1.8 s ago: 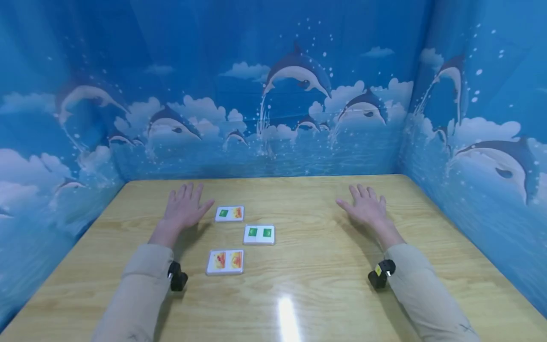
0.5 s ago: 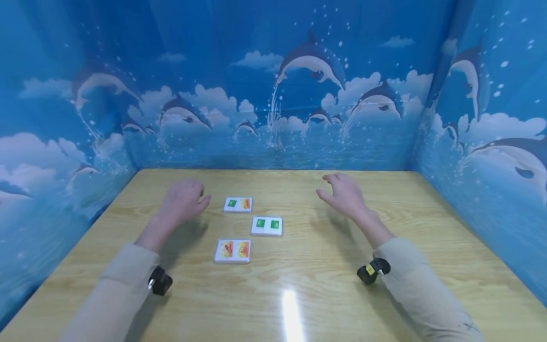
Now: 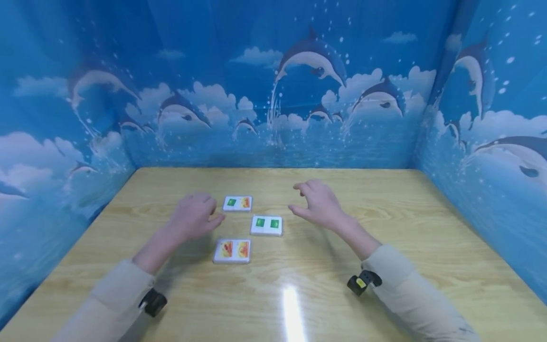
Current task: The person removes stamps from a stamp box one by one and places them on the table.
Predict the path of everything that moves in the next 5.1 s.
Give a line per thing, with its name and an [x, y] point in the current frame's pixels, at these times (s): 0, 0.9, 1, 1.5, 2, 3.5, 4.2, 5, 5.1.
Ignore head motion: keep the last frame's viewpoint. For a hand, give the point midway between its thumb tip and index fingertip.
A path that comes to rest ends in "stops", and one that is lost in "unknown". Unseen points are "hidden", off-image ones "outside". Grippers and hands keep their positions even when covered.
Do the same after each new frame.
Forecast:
left hand: [216, 218] [228, 247] [227, 248] [223, 253] stops
right hand: [291, 197] [260, 231] [256, 234] [245, 244] [242, 247] [240, 253] stops

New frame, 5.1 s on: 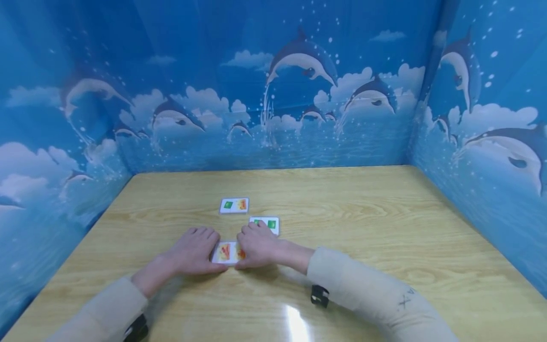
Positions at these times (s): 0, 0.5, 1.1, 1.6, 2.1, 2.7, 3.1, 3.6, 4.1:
clear plastic box lid: [229, 252] [229, 249] [229, 249] [231, 249] [238, 248] [256, 243] [265, 249] [270, 256] [270, 256]
right hand: [237, 255] [236, 253] [235, 251] [238, 249] [246, 248] [263, 244] [273, 249] [279, 255] [278, 258]

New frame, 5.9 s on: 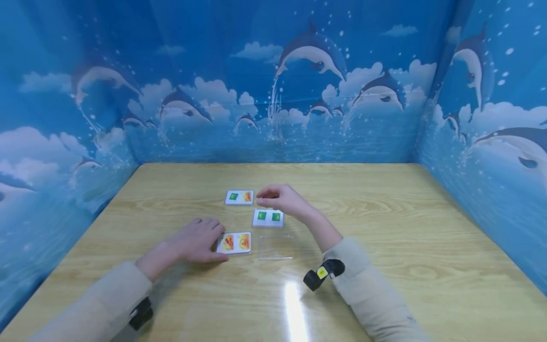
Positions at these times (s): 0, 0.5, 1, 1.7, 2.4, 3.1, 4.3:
right hand: [256, 199] [243, 217] [243, 225] [241, 235] [242, 239] stops

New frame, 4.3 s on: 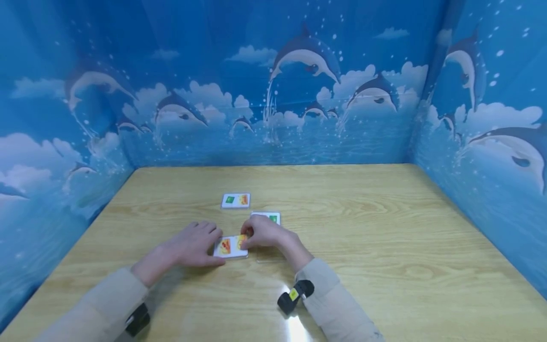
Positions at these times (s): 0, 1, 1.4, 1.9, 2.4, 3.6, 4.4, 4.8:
yellow and red stamp: [242, 242] [241, 242] [240, 242] [239, 243] [241, 239] [239, 227] stops
right hand: [239, 242] [238, 242] [238, 241] [240, 238] [245, 232] [245, 222] stops

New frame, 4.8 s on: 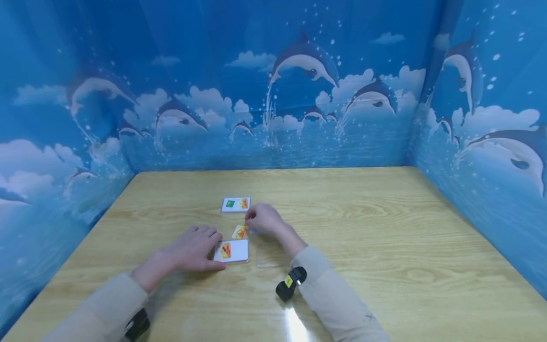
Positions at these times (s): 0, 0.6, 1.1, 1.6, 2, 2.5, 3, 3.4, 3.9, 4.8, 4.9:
yellow and red stamp: [226, 251] [226, 251] [226, 251] [224, 251] [226, 250] [225, 248] [226, 247] [225, 245] [225, 241] [230, 223] [228, 222]
right hand: [244, 223] [238, 227] [223, 242] [222, 249] [223, 249] [224, 249] [225, 246] [228, 240] [231, 237] [234, 219] [233, 218]

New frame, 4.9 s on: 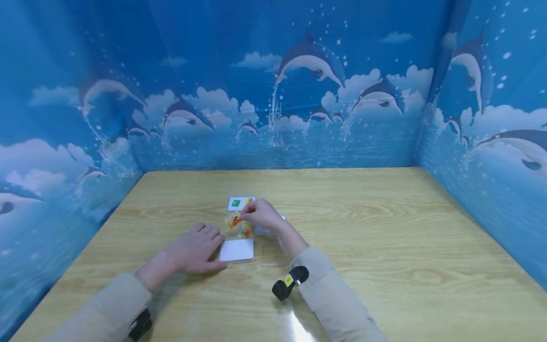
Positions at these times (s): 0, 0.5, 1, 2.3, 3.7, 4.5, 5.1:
yellow and red stamp: [234, 220] [230, 223] [227, 228] stops
left hand: [225, 253] [226, 253] [225, 254] [226, 253] [249, 238] [266, 247] [271, 257]
right hand: [239, 217] [234, 220] [234, 227] [235, 216] [269, 218] [284, 248] [291, 254]

